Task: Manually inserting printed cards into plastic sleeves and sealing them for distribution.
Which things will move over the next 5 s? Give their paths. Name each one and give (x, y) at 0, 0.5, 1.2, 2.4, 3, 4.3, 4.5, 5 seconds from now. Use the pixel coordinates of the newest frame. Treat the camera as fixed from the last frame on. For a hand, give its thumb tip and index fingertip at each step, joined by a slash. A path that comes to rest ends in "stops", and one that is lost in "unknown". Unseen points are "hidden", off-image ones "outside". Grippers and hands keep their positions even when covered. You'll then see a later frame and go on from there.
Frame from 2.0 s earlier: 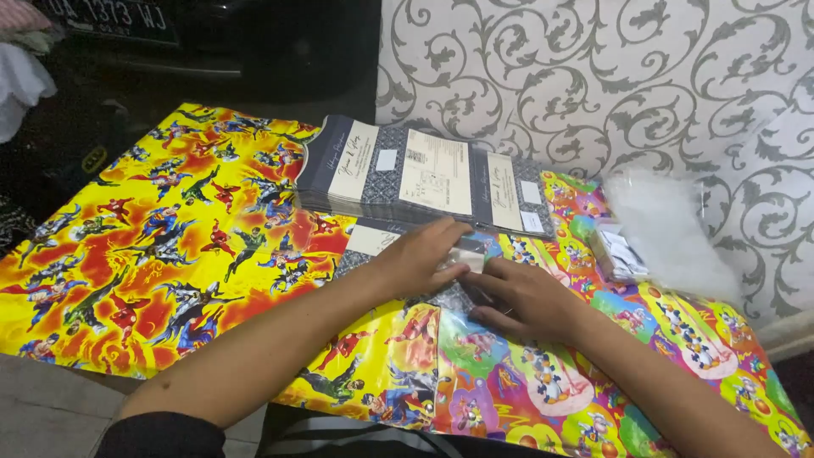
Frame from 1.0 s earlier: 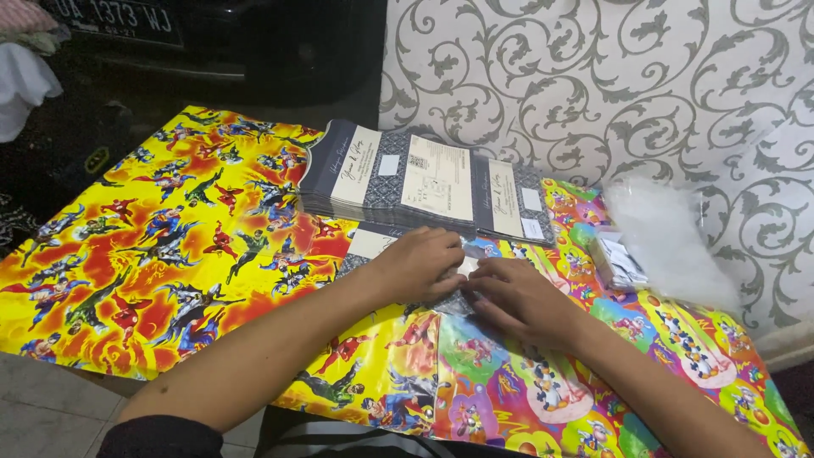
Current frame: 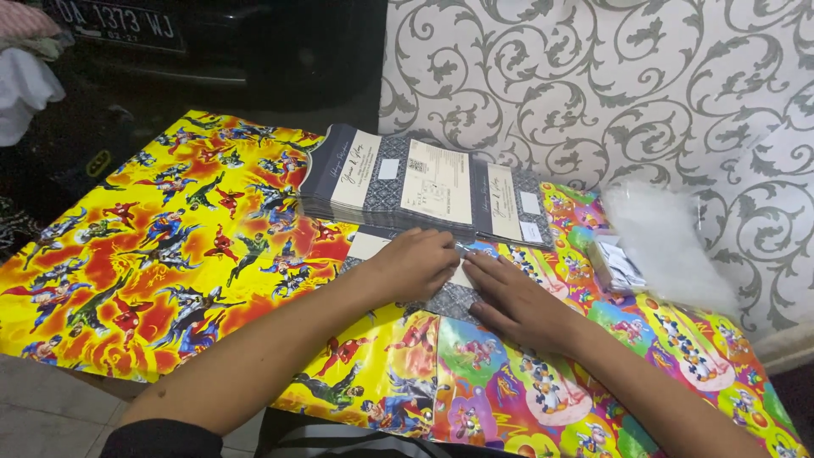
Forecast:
left hand: (452, 270)/(454, 264) (449, 268)/(452, 265) (448, 266)/(449, 264) (436, 265)/(449, 255) (436, 263)/(447, 259) (443, 262)/(454, 254) (439, 260)/(451, 257) (436, 259)/(450, 256)

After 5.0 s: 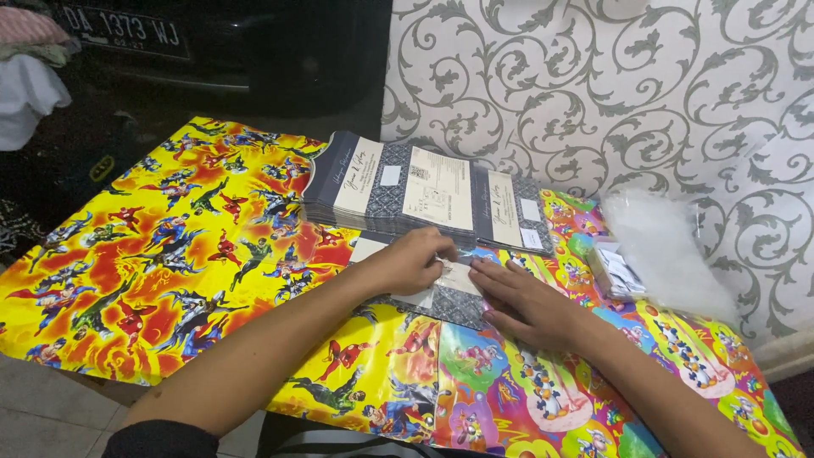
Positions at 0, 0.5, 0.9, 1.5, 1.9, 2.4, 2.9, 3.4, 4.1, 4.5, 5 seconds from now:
navy and cream folded invitation card: (425, 284) (425, 284) (425, 284) (425, 284) (425, 284) (425, 284) (425, 284) (428, 286) (452, 299) (466, 304) (489, 291)
clear plastic sleeve: (429, 338) (429, 339) (429, 339) (428, 338) (428, 339) (428, 338) (428, 338) (419, 339) (408, 341) stops
left hand: (438, 265)/(451, 262) (443, 267)/(452, 265) (442, 264)/(447, 259) (447, 271)/(452, 254) (443, 276)/(451, 257) (442, 276)/(448, 257) (442, 278)/(447, 259) (424, 282)/(445, 267) (405, 255)/(424, 245) (407, 268)/(423, 251) (405, 272)/(421, 252)
right hand: (483, 317)/(466, 276) (483, 317)/(466, 275) (487, 310)/(466, 272) (486, 310)/(466, 271) (486, 311)/(467, 271) (487, 311)/(467, 269) (485, 310)/(467, 269) (496, 288)/(481, 265) (489, 293)/(486, 270) (501, 294)/(497, 256) (516, 297)/(504, 271)

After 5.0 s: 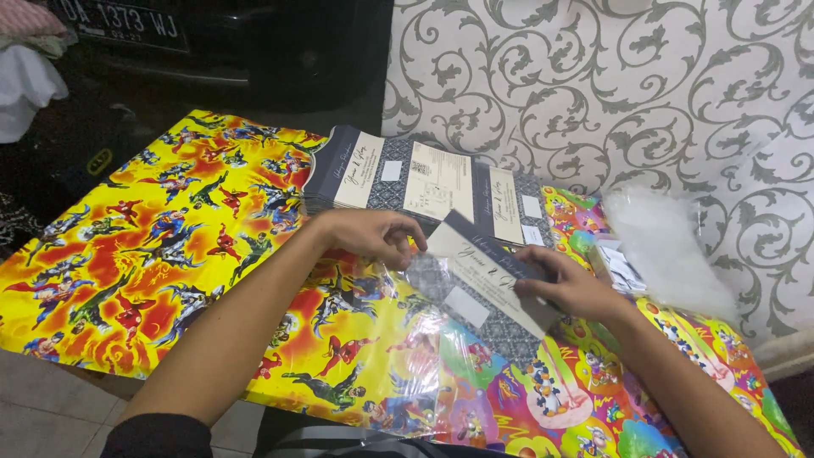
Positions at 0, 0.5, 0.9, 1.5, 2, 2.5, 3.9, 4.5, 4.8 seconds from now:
navy and cream folded invitation card: (490, 288) (570, 188) (550, 230) (531, 221) (529, 232) (521, 225) (542, 213) (516, 226) (497, 230)
clear plastic sleeve: (410, 341) (414, 346) (452, 367) (458, 371) (464, 377) (465, 377) (455, 355) stops
left hand: (405, 268)/(421, 248) (425, 268)/(428, 263) (482, 305)/(482, 300) (472, 312)/(460, 308) (490, 324)/(482, 324) (473, 302)/(469, 297) (445, 252)/(456, 233) stops
right hand: (516, 294)/(504, 267) (545, 247)/(554, 219) (526, 276)/(534, 284) (505, 269)/(497, 268) (507, 279)/(500, 267) (512, 274)/(518, 259) (521, 259)/(532, 257) (514, 274)/(522, 252) (521, 264)/(521, 246)

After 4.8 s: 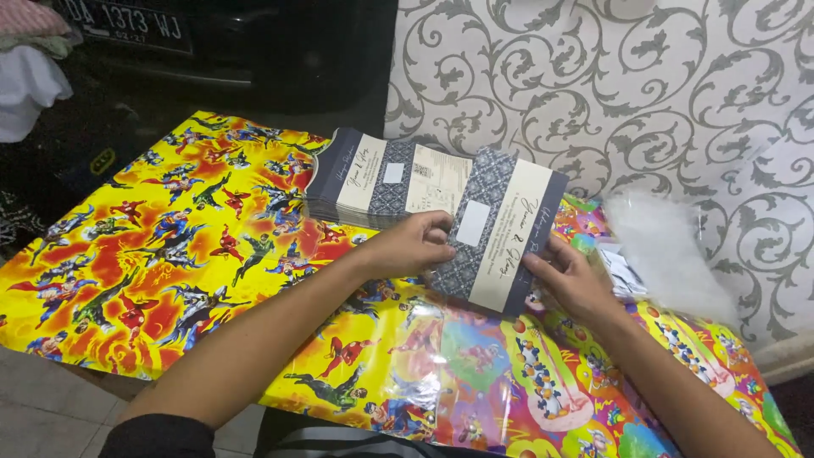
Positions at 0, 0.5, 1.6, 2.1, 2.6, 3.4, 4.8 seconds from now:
navy and cream folded invitation card: (499, 232) (487, 255) (477, 298) (478, 323) (483, 334) (484, 338) (490, 351)
clear plastic sleeve: (452, 356) (476, 361) (476, 356) (477, 354) (484, 353) (485, 354) (492, 358)
left hand: (448, 253)/(457, 232) (453, 256)/(456, 248) (462, 245)/(448, 227) (458, 271)/(469, 241) (457, 265)/(463, 248) (458, 273)/(468, 251) (458, 292)/(462, 279)
right hand: (522, 265)/(523, 248) (526, 273)/(525, 241) (513, 281)/(509, 245) (515, 293)/(507, 245) (514, 292)/(504, 256) stops

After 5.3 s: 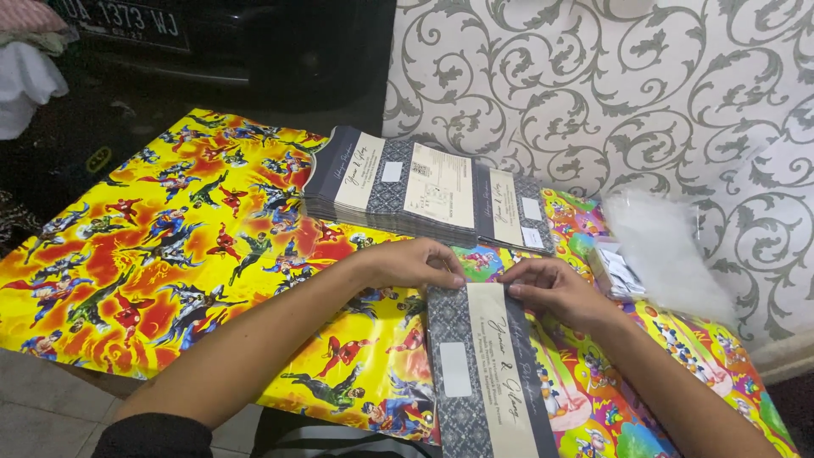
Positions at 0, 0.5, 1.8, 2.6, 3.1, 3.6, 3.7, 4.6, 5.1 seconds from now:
navy and cream folded invitation card: (486, 369) (477, 378) (470, 343) (467, 343) (466, 348) (466, 348) (465, 348) (470, 345) (471, 342)
clear plastic sleeve: (486, 369) (477, 378) (470, 340) (467, 339) (466, 344) (466, 344) (465, 344) (470, 342) (471, 340)
small white paper card: (619, 268) (619, 268) (619, 268) (541, 265) (494, 262) (484, 278) (484, 280) (492, 293) (491, 293)
left hand: (466, 285)/(464, 278) (446, 281)/(461, 284) (454, 283)/(453, 270) (465, 274)/(456, 281) (466, 279)/(477, 276) (461, 277)/(476, 273) (462, 277)/(477, 270) (463, 275)/(473, 251) (459, 272)/(464, 259)
right hand: (511, 294)/(500, 283) (510, 301)/(495, 293) (631, 274)/(636, 275) (593, 230)/(589, 219) (497, 269)/(500, 250) (489, 275)/(480, 272) (489, 275)/(480, 275) (488, 277)/(488, 251) (499, 278)/(488, 268)

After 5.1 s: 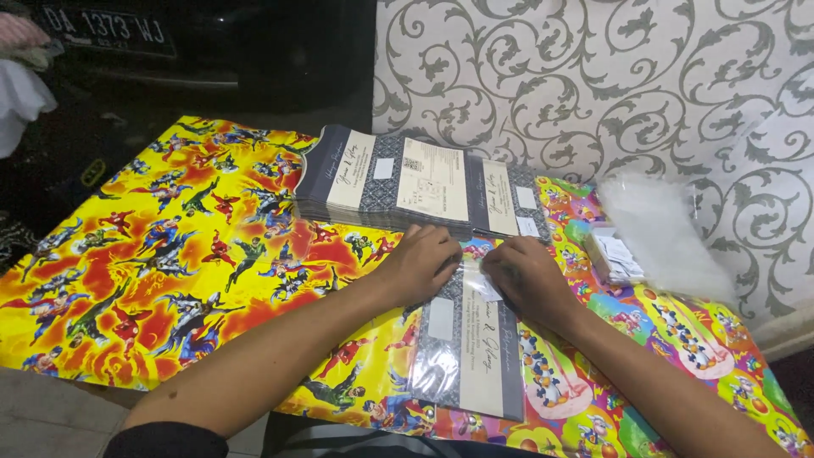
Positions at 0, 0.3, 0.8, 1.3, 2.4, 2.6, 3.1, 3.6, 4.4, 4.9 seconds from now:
navy and cream folded invitation card: (469, 336) (468, 336) (466, 338) (466, 339) (467, 340) (465, 339) (470, 339) (476, 341) (486, 334) (489, 222)
clear plastic sleeve: (469, 333) (468, 333) (466, 335) (466, 338) (467, 340) (465, 339) (470, 339) (476, 341) (486, 334) (488, 219)
small white paper card: (487, 286) (486, 284) hidden hidden (488, 291) (489, 291) (487, 290) (488, 291) (498, 282) (498, 185)
left hand: (455, 267)/(460, 253) (450, 264)/(459, 256) (454, 266)/(461, 258) (457, 265)/(456, 262) (451, 265)/(459, 251) (445, 264)/(454, 252) (448, 269)/(442, 258) (449, 265)/(440, 266) (458, 270)/(441, 260) (431, 182)/(411, 173)
right hand: (495, 271)/(483, 261) (488, 266)/(483, 260) (481, 271)/(481, 271) (487, 275)/(483, 273) (503, 275)/(485, 273) (511, 277)/(491, 274) (499, 279)/(497, 265) (493, 276)/(495, 265) (514, 252)/(522, 260) (513, 259)/(520, 228)

